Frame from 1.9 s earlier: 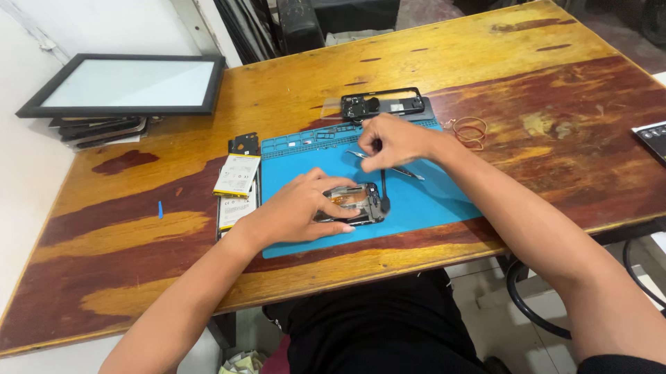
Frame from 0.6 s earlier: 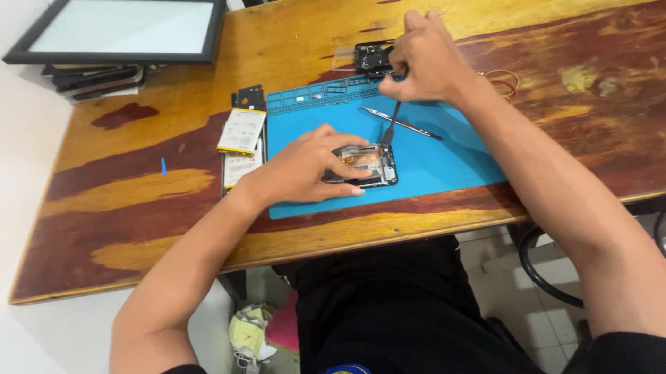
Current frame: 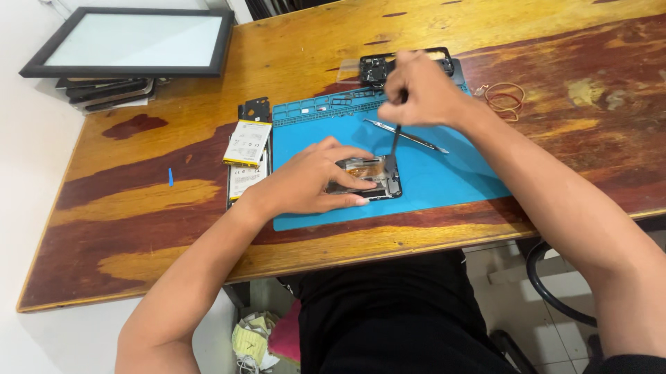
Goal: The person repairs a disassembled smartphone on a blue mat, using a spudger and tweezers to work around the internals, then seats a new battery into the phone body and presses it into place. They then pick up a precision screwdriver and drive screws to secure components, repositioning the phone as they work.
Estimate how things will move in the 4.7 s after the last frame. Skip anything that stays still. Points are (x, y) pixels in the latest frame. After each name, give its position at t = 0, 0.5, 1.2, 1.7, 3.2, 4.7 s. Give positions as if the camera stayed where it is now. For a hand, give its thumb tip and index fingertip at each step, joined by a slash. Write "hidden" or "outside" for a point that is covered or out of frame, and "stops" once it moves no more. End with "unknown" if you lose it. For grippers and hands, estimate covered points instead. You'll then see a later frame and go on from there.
black cleaning brush: (399, 127) (387, 146) (388, 153) (392, 137) (375, 132) (361, 145)
opened phone body with exposed circuitry: (355, 179) (355, 179) (350, 178) (354, 177) (344, 180) (368, 165)
left hand: (362, 209)/(375, 192) (361, 209)/(375, 191) (357, 208)/(371, 189) (365, 204)/(372, 189) (307, 141)/(293, 147) (320, 199)/(327, 148)
right hand: (386, 114)/(407, 107) (376, 127)/(396, 116) (373, 137)/(395, 124) (377, 120)/(402, 112) (363, 107)/(396, 108) (355, 131)/(390, 125)

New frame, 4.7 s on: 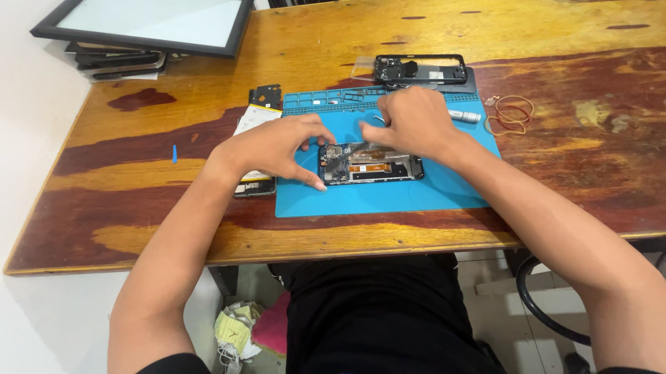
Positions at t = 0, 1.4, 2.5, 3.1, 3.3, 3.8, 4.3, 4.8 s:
black cleaning brush: (366, 143) (344, 123) (300, 97) (301, 99) (300, 101) (302, 102) (303, 103) (324, 90)
black phone midframe: (420, 70) (420, 70) (419, 72) (414, 72) (412, 74) (411, 73) (401, 63) (365, 79)
left hand: (320, 193)/(333, 142) (322, 135)/(321, 119) (272, 108)/(265, 109) (276, 111)/(267, 111) (277, 116)/(269, 115) (280, 119)/(272, 118) (286, 120)/(273, 116) (296, 85)/(280, 64)
right hand: (361, 129)/(396, 127) (359, 129)/(363, 122) (426, 97)/(444, 54) (427, 97)/(438, 52) (430, 98)/(446, 49) (416, 96)/(448, 54) (413, 83)/(444, 35) (392, 104)/(413, 55)

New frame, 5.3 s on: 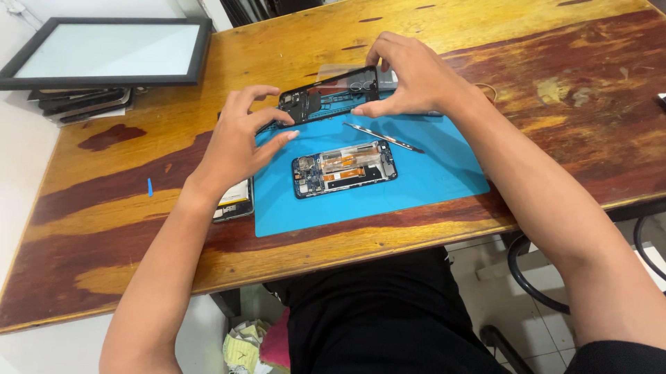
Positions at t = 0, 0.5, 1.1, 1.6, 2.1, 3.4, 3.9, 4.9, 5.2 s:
right hand: (362, 115)/(375, 66) (360, 118)/(374, 74) (359, 120)/(374, 75) (358, 120)/(374, 78) (357, 122)/(373, 80) (358, 118)/(374, 76) (358, 118)/(375, 76) (357, 123)/(372, 78) (357, 128)/(372, 79)

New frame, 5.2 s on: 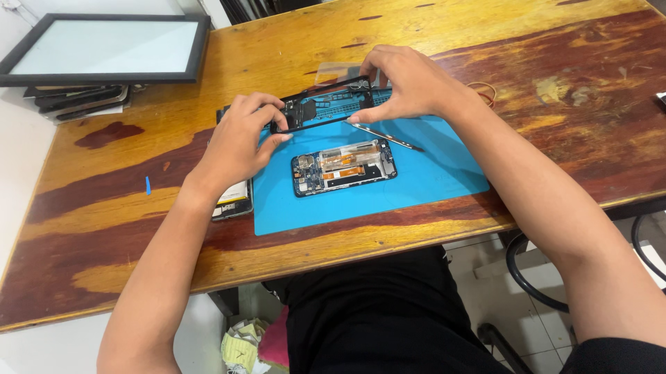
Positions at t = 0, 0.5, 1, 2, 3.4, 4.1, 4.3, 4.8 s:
black cleaning brush: (288, 105) (288, 105) (288, 105) (288, 105) (288, 105) (288, 105) (288, 105) (288, 126)
black phone midframe: (324, 105) (322, 106) (322, 108) (322, 107) (257, 99) stops
left hand: (286, 140)/(279, 131) (288, 143)/(282, 134) (290, 144)/(283, 135) (293, 145)/(281, 95) (242, 125)/(227, 98) (245, 121)/(231, 102) (261, 124)/(251, 104) (284, 144)/(276, 139)
right hand: (356, 126)/(371, 77) (359, 132)/(368, 77) (360, 134)/(368, 78) (363, 133)/(364, 73) (365, 116)/(368, 85) (373, 106)/(375, 92) (372, 112)/(374, 100) (371, 116)/(371, 101)

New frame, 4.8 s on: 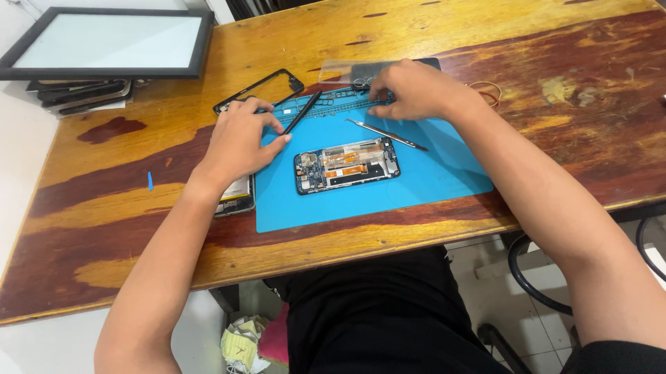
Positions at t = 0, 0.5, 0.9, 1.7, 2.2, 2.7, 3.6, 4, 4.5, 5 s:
white battery with yellow edges: hidden hidden (222, 143) (222, 143) (222, 143) (224, 145) (226, 147) (218, 137) (285, 112) (293, 101)
left hand: (286, 141)/(278, 136) (279, 138)/(273, 130) (308, 158)/(308, 145) (304, 164)/(312, 155) (299, 166)/(322, 162) (285, 138)/(288, 124) (243, 155)/(201, 152) (225, 134)/(206, 127) (292, 112)/(281, 106) (286, 102)/(278, 100)
right hand: (374, 114)/(374, 100) (374, 117)/(375, 102) (360, 116)/(355, 101) (361, 114)/(349, 107) (362, 117)/(354, 112) (362, 117)/(358, 111) (361, 119)/(355, 110) (361, 121)/(355, 110) (327, 123)/(329, 108) (322, 123)/(326, 125)

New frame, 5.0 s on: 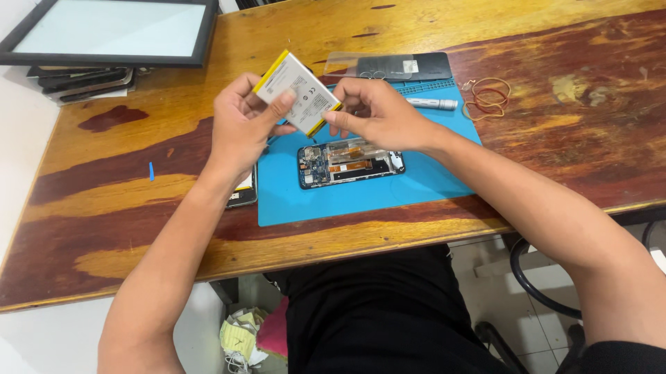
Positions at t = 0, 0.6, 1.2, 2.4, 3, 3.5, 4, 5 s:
white battery with yellow edges: (298, 93) (314, 118) (324, 89) (356, 123) (355, 141) (363, 154) (362, 160) (362, 161)
left hand: (291, 95)/(282, 92) (309, 122)/(306, 104) (328, 138)/(314, 116) (340, 188)/(350, 178) (337, 188)/(340, 181) (334, 185)/(328, 150) (333, 193)/(332, 146) (336, 195)/(339, 144)
right hand: (327, 117)/(330, 118) (337, 84)/(331, 95) (344, 83)/(344, 87) (360, 105)/(364, 108) (353, 124)/(354, 129) (358, 140)/(365, 142) (362, 147)/(365, 152) (361, 148)/(361, 144)

